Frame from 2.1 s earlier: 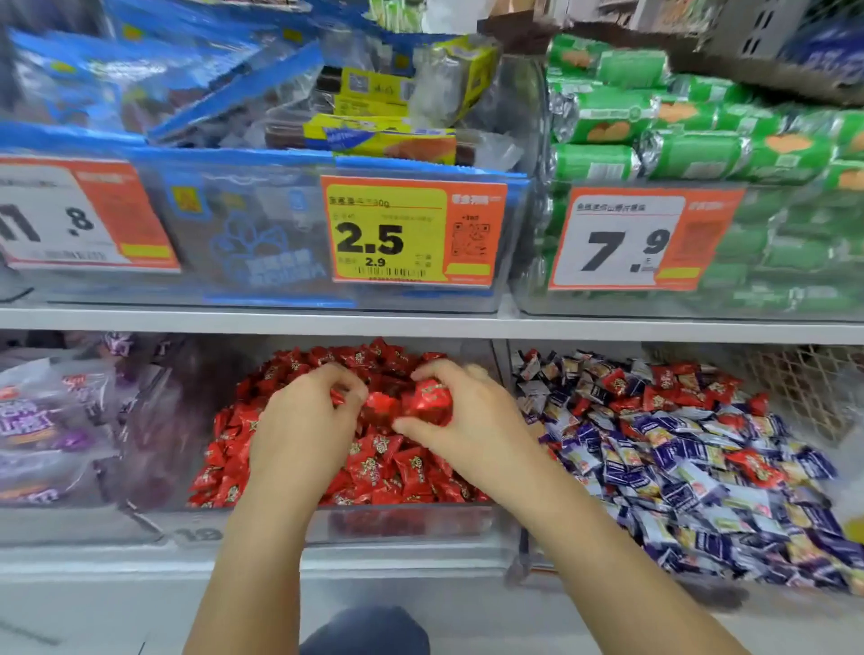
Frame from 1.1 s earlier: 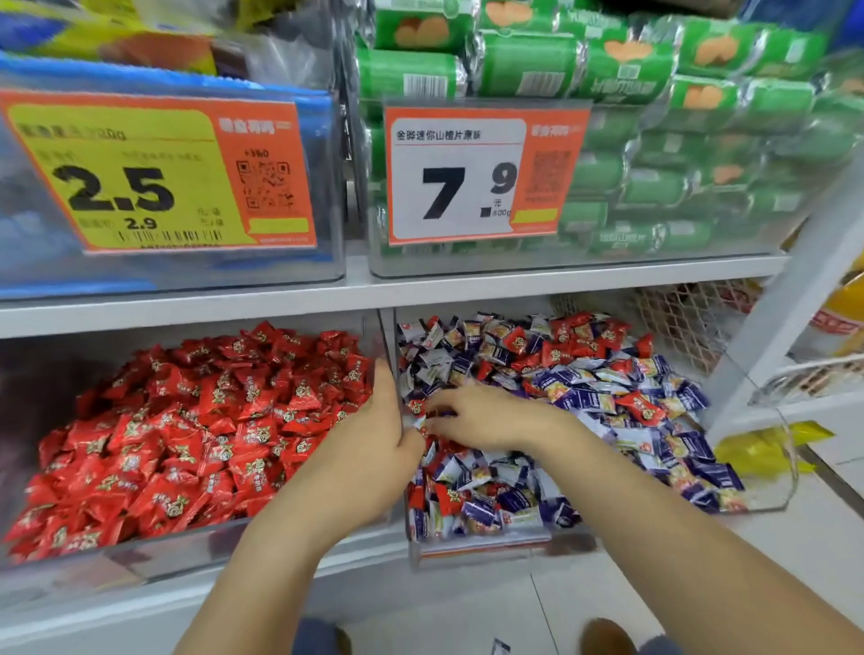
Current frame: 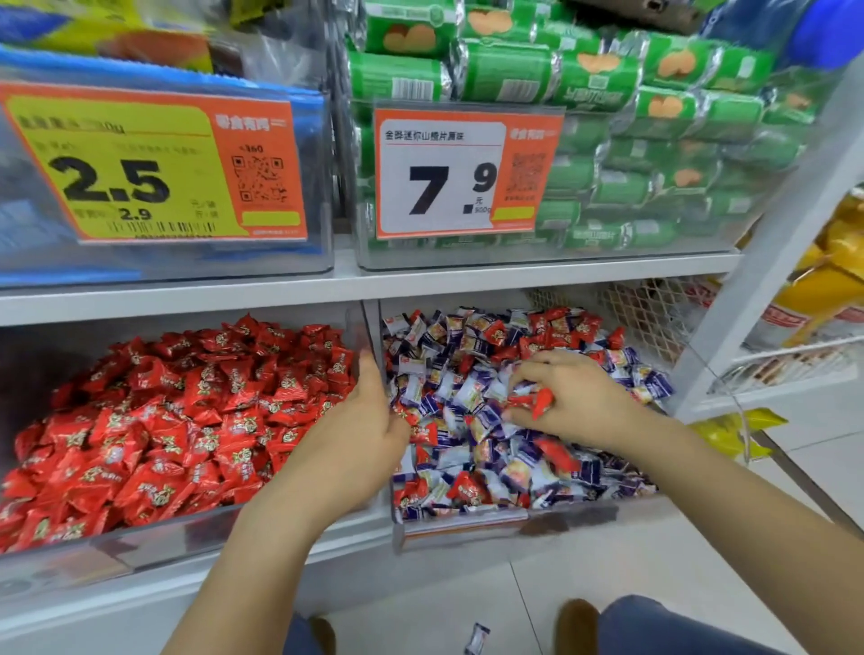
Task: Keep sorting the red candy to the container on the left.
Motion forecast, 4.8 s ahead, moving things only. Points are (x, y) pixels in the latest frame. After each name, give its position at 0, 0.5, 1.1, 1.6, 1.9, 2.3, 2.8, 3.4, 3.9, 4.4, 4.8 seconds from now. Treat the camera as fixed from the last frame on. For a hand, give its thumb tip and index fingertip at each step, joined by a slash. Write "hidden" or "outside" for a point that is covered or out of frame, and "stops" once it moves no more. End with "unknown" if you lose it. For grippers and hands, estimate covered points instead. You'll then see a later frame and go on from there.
handful of red wrapped candies: hidden (515, 387) (524, 408) (555, 415) (520, 384) (514, 398) (536, 468) hidden hidden (477, 376) (496, 344)
handful of red wrapped candies: hidden (613, 400) (611, 403) (671, 400) (615, 397) (589, 392) (604, 402) (611, 406) (626, 386) (631, 372) (602, 339)
left hand: (408, 410)/(370, 341) (488, 396)/(507, 369) (529, 412)/(534, 393) (575, 416)/(567, 400) (530, 383)/(527, 379) (533, 392)/(525, 400) (561, 489)/(546, 472) (469, 354)/(451, 356) (478, 422)/(455, 419) (497, 372)/(481, 380) (488, 349)/(482, 321)
right hand: (500, 415)/(503, 380) (603, 408)/(602, 386) (601, 414)/(595, 389) (648, 404)/(650, 398) (588, 397)/(602, 367) (563, 387)/(591, 375) (594, 405)/(584, 376) (574, 412)/(583, 386) (598, 385)/(610, 379) (614, 367)/(609, 365) (581, 329)/(596, 364)

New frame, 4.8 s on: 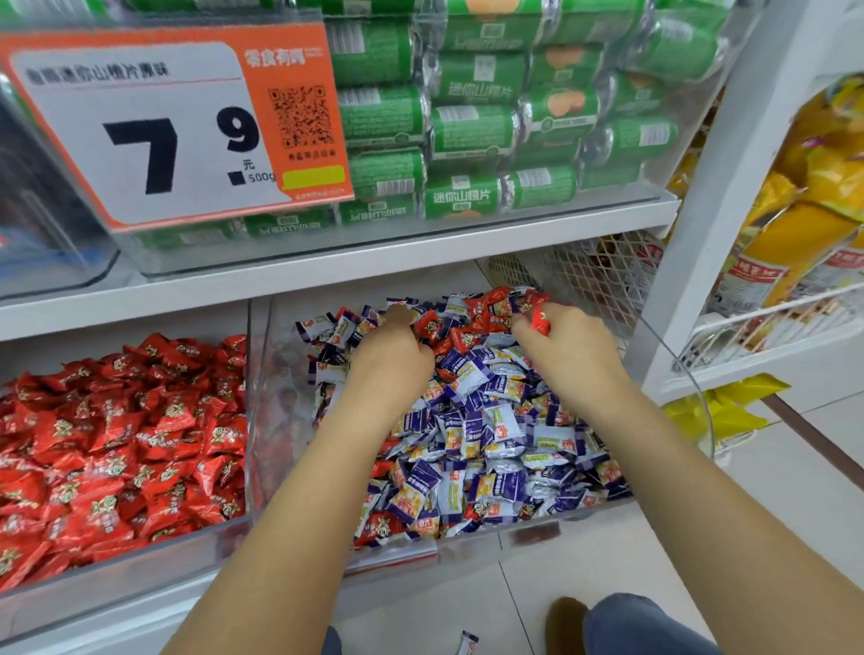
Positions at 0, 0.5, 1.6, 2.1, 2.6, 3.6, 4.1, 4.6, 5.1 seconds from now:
handful of red wrapped candies: (539, 320) (492, 332) hidden hidden hidden hidden hidden hidden hidden
left hand: (413, 344)/(408, 312) (475, 343)/(450, 323) (3, 420)/outside (204, 487)/(213, 417) (75, 380)/(99, 362) (313, 399)/(270, 326) (302, 418)/(271, 330) (294, 420)/(267, 323) (299, 408)/(286, 330)
right hand: (514, 310)/(535, 350) (493, 328)/(473, 308) (26, 428)/(88, 351) (202, 522)/(219, 388) (253, 503)/(238, 441) (364, 387)/(356, 412) (313, 532)/(307, 509) (401, 452)/(387, 432) (507, 370)/(498, 345)

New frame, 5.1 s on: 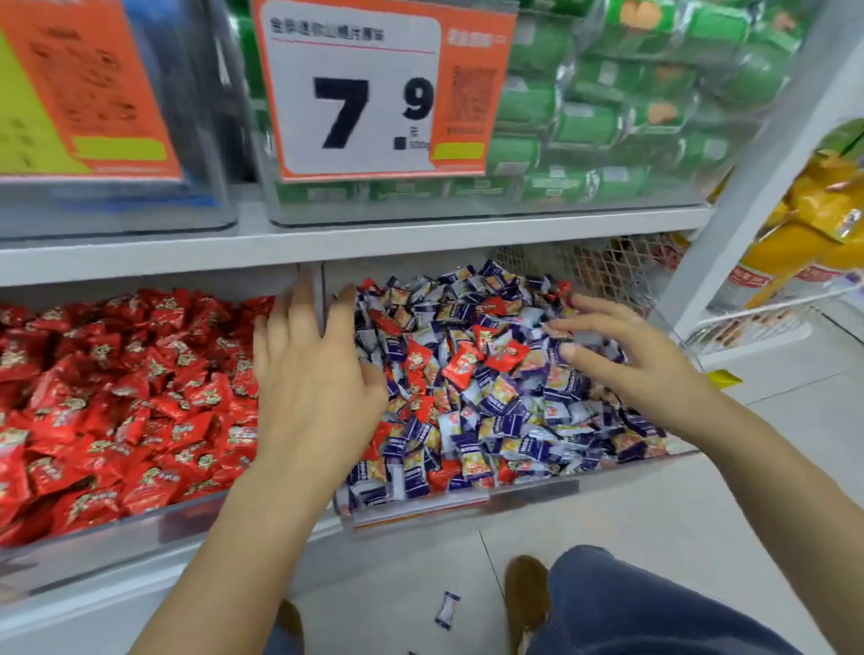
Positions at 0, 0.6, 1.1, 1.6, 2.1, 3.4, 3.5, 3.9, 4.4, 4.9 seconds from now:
handful of red wrapped candies: (463, 365) (487, 362) (427, 360) hidden hidden (431, 375) (420, 354) (327, 332) (203, 359) hidden
handful of red wrapped candies: hidden hidden hidden hidden (492, 374) (523, 397) (519, 390) (450, 407) (377, 425) (378, 400)
left hand: (356, 370)/(344, 295) (492, 358)/(486, 323) (420, 359)/(411, 342) (401, 402)/(417, 357) (426, 382)/(431, 377) (448, 372)/(439, 381) (444, 360)/(429, 371) (355, 332)/(371, 315) (230, 355)/(238, 326) (227, 345)/(221, 314)
right hand: (553, 346)/(541, 324) (546, 347)/(530, 333) (475, 353)/(457, 330) (510, 374)/(479, 317) (477, 365)/(475, 365) (486, 389)/(482, 396) (473, 381)/(469, 381) (393, 414)/(388, 379) (346, 467)/(341, 393) (364, 408)/(358, 400)

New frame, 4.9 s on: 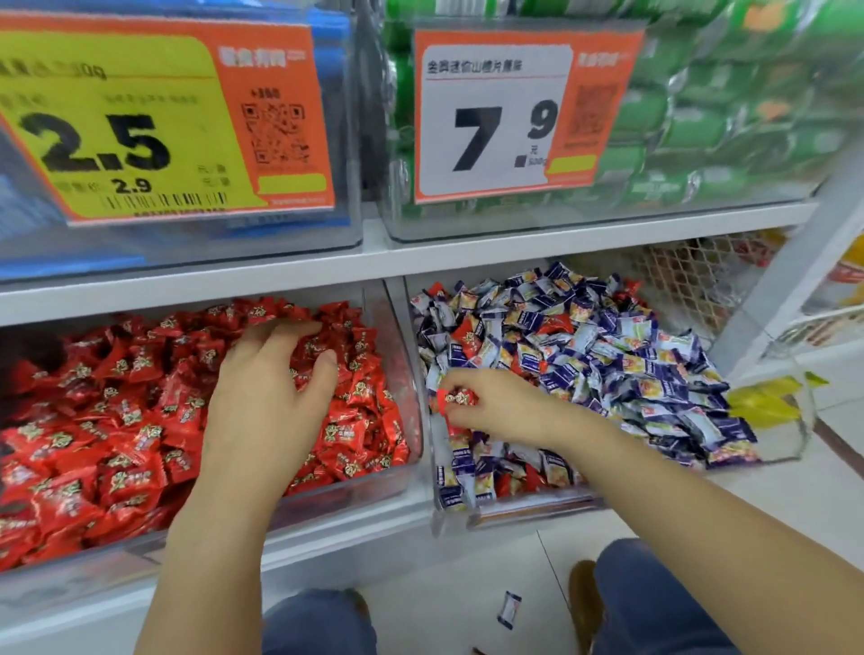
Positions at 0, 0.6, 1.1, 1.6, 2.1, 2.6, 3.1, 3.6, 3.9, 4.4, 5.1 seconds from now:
handful of red wrapped candies: (455, 401) (345, 365) hidden hidden hidden hidden hidden hidden hidden hidden hidden
purple and white wrapped candy: hidden (368, 408) (285, 405) (290, 401) (645, 355) hidden hidden hidden hidden hidden hidden
red wrapped candy: hidden hidden hidden hidden hidden (735, 275) (782, 319) (853, 346) stops
left hand: (327, 351)/(319, 322) (272, 370)/(263, 338) (153, 361)/(170, 346) (204, 354)/(217, 336) (501, 340)/(518, 325) (680, 297)/(662, 264) (635, 337)/(629, 334) (466, 280)/(447, 284) (486, 275)/(453, 279) (590, 281)/(584, 281) (519, 341)/(541, 372)
right hand: (442, 409)/(434, 401) (316, 374)/(316, 357) (308, 402)/(292, 364) (275, 392)/(282, 383) (641, 357)/(635, 355) (760, 360)/(746, 359) (764, 350)/(751, 348) stops

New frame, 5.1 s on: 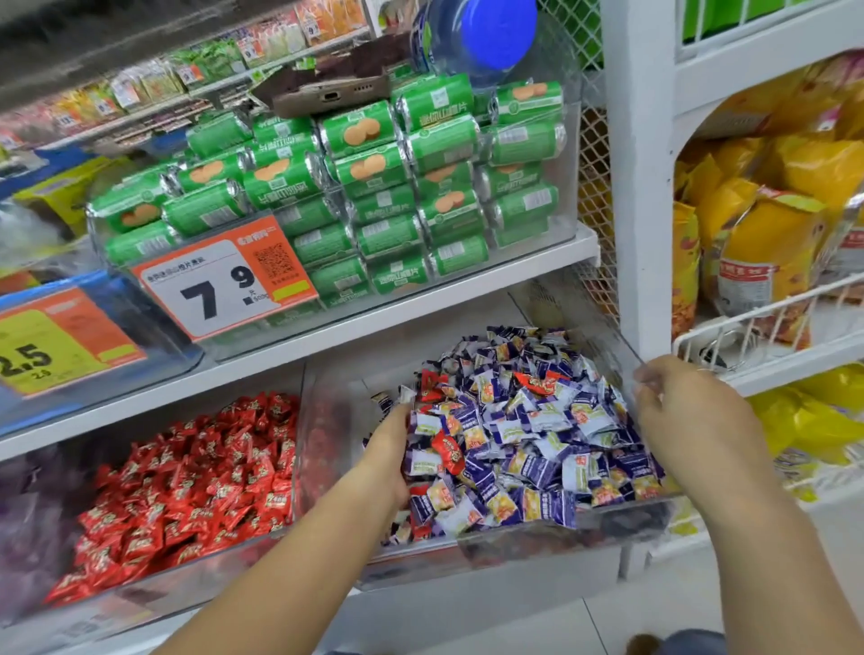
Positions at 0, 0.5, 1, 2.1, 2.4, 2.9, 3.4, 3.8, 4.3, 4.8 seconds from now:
handful of red wrapped candies: hidden hidden hidden hidden hidden (433, 390) (414, 389) (387, 403) (413, 422) (438, 441)
handful of red wrapped candies: hidden hidden hidden (479, 421) (496, 418) (538, 365) (598, 347) (569, 350) (547, 355) (461, 440)
left hand: (421, 401)/(446, 426) (507, 330)/(531, 325) (480, 459)/(478, 443) (392, 432)/(400, 435) (418, 415)/(421, 404) (433, 412)/(417, 376) (415, 390)/(414, 383) (391, 403)/(395, 397) (392, 439)/(413, 403) (438, 431)/(447, 417)
right hand: (642, 379)/(638, 376) (654, 339)/(650, 324) (606, 436)/(613, 430) (463, 421)/(467, 398) (485, 410)/(492, 402) (525, 361)/(523, 333) (576, 336)/(567, 349) (547, 339)/(537, 323) (530, 348)/(526, 330) (452, 424)/(435, 405)

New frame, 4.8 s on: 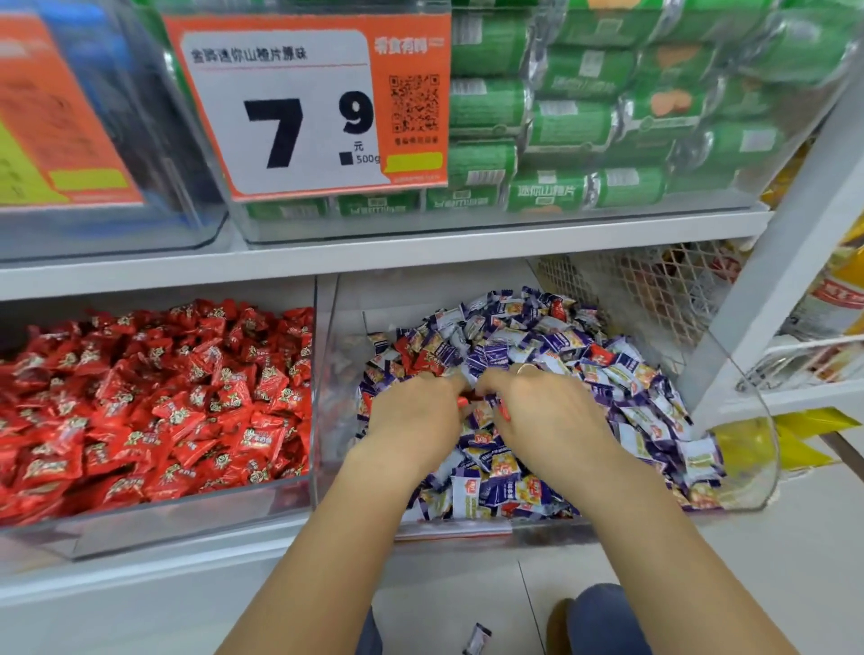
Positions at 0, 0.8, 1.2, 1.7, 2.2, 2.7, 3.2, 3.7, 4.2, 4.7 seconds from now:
handful of red wrapped candies: (460, 402) (468, 394) (471, 389) (451, 374) (438, 368) (403, 359) (114, 383) hidden hidden hidden
handful of red wrapped candies: (502, 409) (529, 390) (546, 391) (488, 394) (490, 374) (468, 396) (265, 376) hidden hidden hidden
left hand: (466, 392)/(472, 378) (438, 400)/(421, 395) (442, 390)/(469, 350) (458, 373)/(441, 345) (432, 369)/(419, 368) (425, 342)/(417, 356) (151, 374)/(153, 379) (135, 342)/(149, 330) (344, 361)/(307, 290) (341, 367)/(306, 289)
right hand: (495, 390)/(474, 364) (535, 393)/(525, 395) (534, 389)/(536, 394) (482, 386)/(459, 370) (454, 375)/(484, 378) (471, 389)/(464, 379) (212, 382)/(218, 384) (332, 417)/(311, 401) (537, 310)/(554, 294) (444, 377)/(460, 375)

